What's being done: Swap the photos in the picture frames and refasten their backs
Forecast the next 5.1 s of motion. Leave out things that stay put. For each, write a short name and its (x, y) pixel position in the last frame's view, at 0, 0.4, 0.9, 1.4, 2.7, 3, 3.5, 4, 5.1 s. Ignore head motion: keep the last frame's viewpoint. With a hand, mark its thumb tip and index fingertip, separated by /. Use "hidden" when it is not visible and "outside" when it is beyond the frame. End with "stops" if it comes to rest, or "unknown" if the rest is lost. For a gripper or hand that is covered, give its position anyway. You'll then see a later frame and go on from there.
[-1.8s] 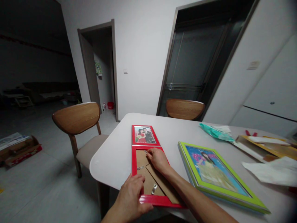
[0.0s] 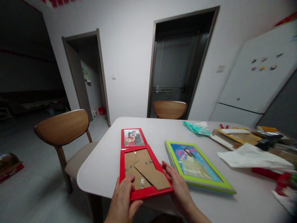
red frame with purple wedding photo: (142, 170) (162, 156) (196, 161) (197, 163) stops
red frame for red-dress couple photo: (133, 138) (133, 138) (133, 138) (134, 138) (132, 166) (135, 169) (137, 172) (138, 172) (140, 174)
brown backing board with stand: hidden hidden hidden hidden (131, 165) (133, 167) (134, 170) stops
left hand: (139, 201)/(137, 191) (166, 187)/(151, 166) (186, 176)/(182, 161) (140, 154)/(137, 143) (123, 186)/(113, 172) (122, 192)/(116, 177) (126, 184)/(124, 171) (120, 186)/(123, 170) (120, 187)/(123, 172)
right hand: (166, 167)/(161, 162) (166, 163)/(160, 156) (208, 157)/(202, 151) (169, 169)/(162, 161) (139, 178)/(137, 167) (142, 180)/(139, 170) (150, 168)/(146, 164) (148, 164)/(146, 166) (135, 155)/(135, 155)

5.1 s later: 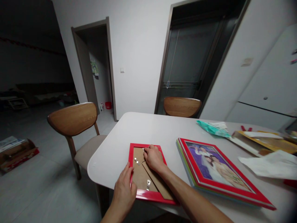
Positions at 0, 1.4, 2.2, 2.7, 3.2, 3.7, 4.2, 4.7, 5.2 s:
red frame for red-dress couple photo: (149, 170) (159, 176) (157, 174) (158, 173) (160, 172) (159, 175) stops
brown backing board with stand: (148, 170) (157, 169) (123, 165) (121, 168) (118, 168) stops
photo of couple in red dress and suit: hidden hidden (155, 173) (157, 172) (149, 161) (131, 170) (134, 170) (134, 154) (162, 169)
left hand: (130, 183)/(133, 168) (143, 180)/(139, 166) (111, 163)/(111, 160) (107, 165)/(105, 157) (153, 183)/(158, 162) (118, 179)/(116, 167) (131, 194)/(136, 174) (130, 168)/(130, 155) (146, 178)/(143, 163)
right hand: (146, 151)/(145, 151) (160, 172)/(152, 161) (171, 172)/(169, 161) (173, 165)/(172, 152) (167, 158)/(168, 145) (173, 166)/(170, 156) (156, 168)/(153, 157) (146, 158)/(146, 145) (171, 160)/(174, 149)

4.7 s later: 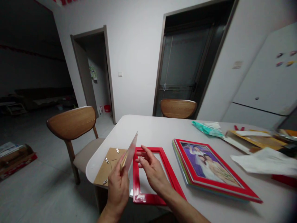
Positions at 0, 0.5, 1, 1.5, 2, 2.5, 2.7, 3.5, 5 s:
brown backing board with stand: (111, 165) (111, 165) (111, 165) (111, 165) (111, 165) (111, 165) (111, 165) (112, 168) (149, 168)
photo of couple in red dress and suit: (130, 155) (157, 169) (157, 172) (152, 172) (150, 170) (149, 169) (149, 168) (151, 171) hidden
left hand: (126, 168)/(126, 155) (141, 178)/(139, 163) (145, 192)/(145, 173) (155, 198)/(150, 178) (155, 197)/(153, 178) (151, 204)/(152, 190) (152, 205)/(152, 187) (106, 185)/(105, 172) (150, 201)/(146, 191)
right hand: (141, 158)/(141, 146) (165, 159)/(169, 150) (163, 161)/(163, 150) (161, 160)/(159, 154) (160, 168)/(156, 164) (159, 182)/(155, 180) (158, 184)/(153, 184) (118, 185)/(117, 170) (157, 167)/(156, 165)

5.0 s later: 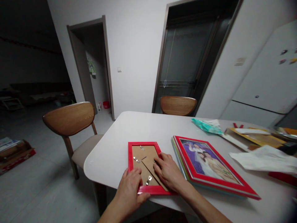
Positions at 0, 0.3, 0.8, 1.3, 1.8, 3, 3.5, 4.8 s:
left hand: (148, 197)/(144, 187) (148, 196)/(144, 184) (147, 196)/(144, 185) (146, 197)/(143, 184) (145, 198)/(142, 186) (143, 196)/(139, 187) (143, 196)/(139, 187) (144, 201)/(140, 188)
right hand: (155, 163)/(154, 161) (157, 162)/(155, 162) (161, 163)/(156, 161) (160, 161)/(158, 163) (160, 162)/(157, 163) (151, 182)/(144, 184) (151, 184)/(146, 188) (135, 159)/(134, 161)

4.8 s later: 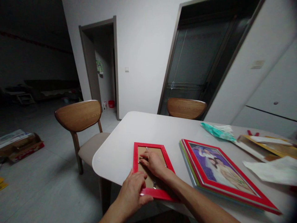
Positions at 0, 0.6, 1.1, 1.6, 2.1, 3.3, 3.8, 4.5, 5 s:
red frame with purple wedding photo: (220, 170) (220, 170) (220, 170) (220, 170) (220, 170) (142, 146) (148, 144) stops
red frame for red-dress couple photo: (153, 168) (153, 169) (152, 167) (161, 152) (220, 163) (149, 132) (153, 130) stops
photo of couple in red dress and suit: hidden hidden hidden (163, 151) (219, 162) (149, 131) (153, 130) stops
lime green picture frame: (189, 165) (189, 165) (189, 165) (189, 165) hidden (143, 149) (149, 147) stops
left hand: (151, 202)/(148, 188) (150, 201)/(149, 188) (150, 195)/(151, 183) (176, 169)/(155, 149) (218, 182)/(207, 169) (141, 146)/(141, 140) unknown
right hand: (142, 159)/(141, 160) (149, 147)/(150, 148) (168, 147)/(165, 145) (183, 156)/(178, 148) (243, 159)/(236, 150) (174, 138)/(171, 133) unknown

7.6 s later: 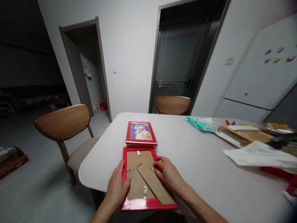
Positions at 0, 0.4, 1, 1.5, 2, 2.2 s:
right hand: (157, 168)/(153, 167) (155, 164)/(151, 164) (139, 154)/(137, 153) (131, 166)/(131, 168) (150, 194)/(142, 190) (144, 192)/(142, 194)

